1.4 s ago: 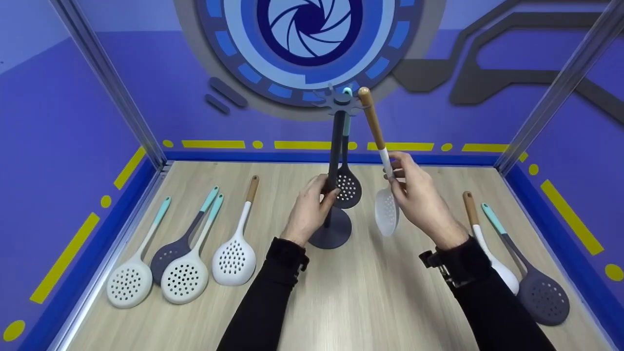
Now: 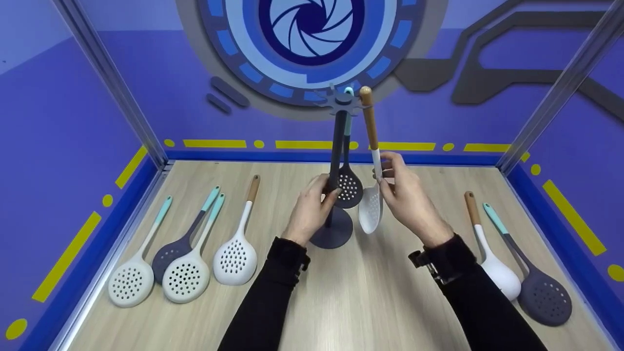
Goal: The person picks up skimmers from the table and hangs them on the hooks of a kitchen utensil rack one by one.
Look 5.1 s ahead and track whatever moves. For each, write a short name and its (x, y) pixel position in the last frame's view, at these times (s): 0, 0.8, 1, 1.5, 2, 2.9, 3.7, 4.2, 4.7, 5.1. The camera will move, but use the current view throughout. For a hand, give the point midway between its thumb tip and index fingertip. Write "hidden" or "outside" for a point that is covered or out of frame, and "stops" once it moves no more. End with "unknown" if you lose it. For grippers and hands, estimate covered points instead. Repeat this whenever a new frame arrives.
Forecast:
white skimmer with wooden handle: (376, 162) (371, 161) (370, 161) (366, 162) (366, 162) (356, 159) stops
right hand: (381, 171) (375, 171) (374, 170) (370, 170) (371, 170) (372, 172) (381, 179) (390, 183) (399, 189) (409, 193)

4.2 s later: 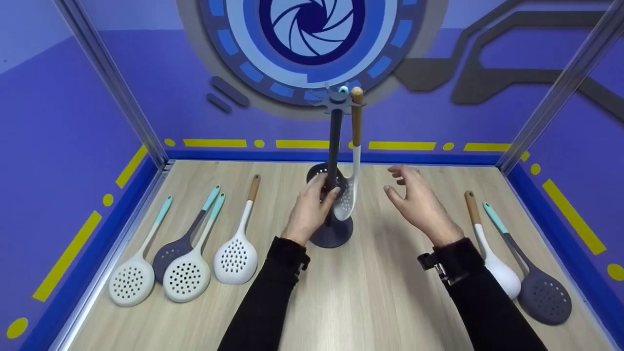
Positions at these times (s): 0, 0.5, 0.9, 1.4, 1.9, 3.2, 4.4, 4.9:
right hand: (390, 182) (400, 189) (409, 193) (421, 196) (430, 200) (448, 208) (456, 220) (459, 222)

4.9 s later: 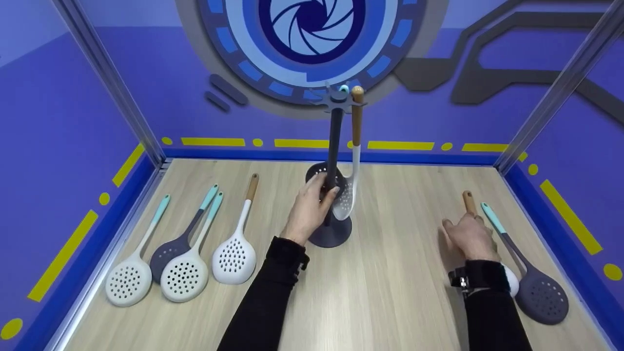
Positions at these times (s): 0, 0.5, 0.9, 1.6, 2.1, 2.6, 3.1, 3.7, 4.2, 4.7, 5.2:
white ladle with wooden handle: (484, 244) (484, 244) (483, 243) (483, 242) (482, 241) (479, 240) (475, 238) (472, 235) (471, 232) (468, 228) (467, 222)
right hand: (458, 222) (460, 226) (461, 226) (463, 225) (461, 226) (457, 226) (457, 222) (457, 218) (456, 216) (456, 210) (457, 205)

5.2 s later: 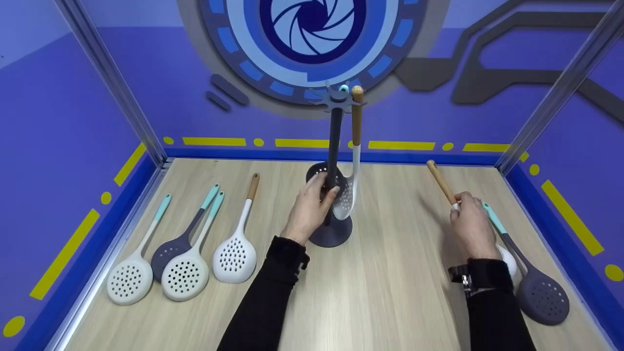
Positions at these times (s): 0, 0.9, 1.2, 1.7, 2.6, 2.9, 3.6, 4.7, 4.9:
white ladle with wooden handle: (467, 222) (465, 211) (464, 208) (460, 202) (453, 197) (451, 195) (446, 190) (434, 185) (432, 183)
right hand: (458, 205) (459, 194) (458, 191) (455, 185) (449, 182) (446, 180) (441, 176) (426, 171) (424, 169)

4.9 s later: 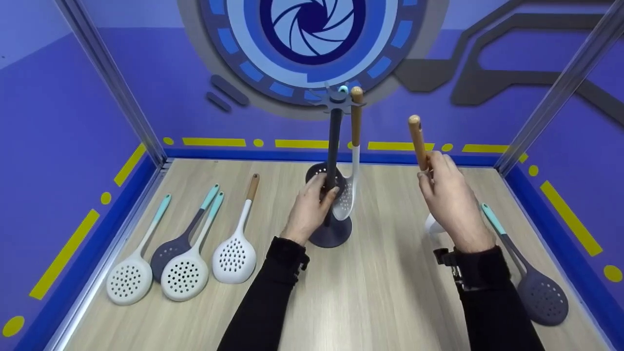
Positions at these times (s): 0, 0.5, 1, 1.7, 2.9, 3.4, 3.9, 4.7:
white ladle with wooden handle: (431, 183) (425, 179) (418, 174) (411, 170) (398, 165) (395, 165) (390, 166) (384, 167)
right hand: (423, 170) (418, 167) (412, 162) (403, 157) (389, 151) (385, 150) (381, 151) (378, 153)

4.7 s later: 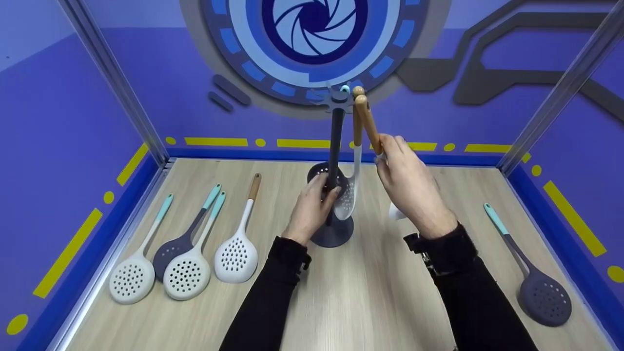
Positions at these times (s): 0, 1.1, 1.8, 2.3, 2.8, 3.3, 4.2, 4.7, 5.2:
white ladle with wooden handle: (386, 167) (375, 170) (367, 170) stops
right hand: (380, 153) (371, 158) (364, 161) (364, 162) (372, 165) (389, 165) (415, 170) (441, 180) (459, 189)

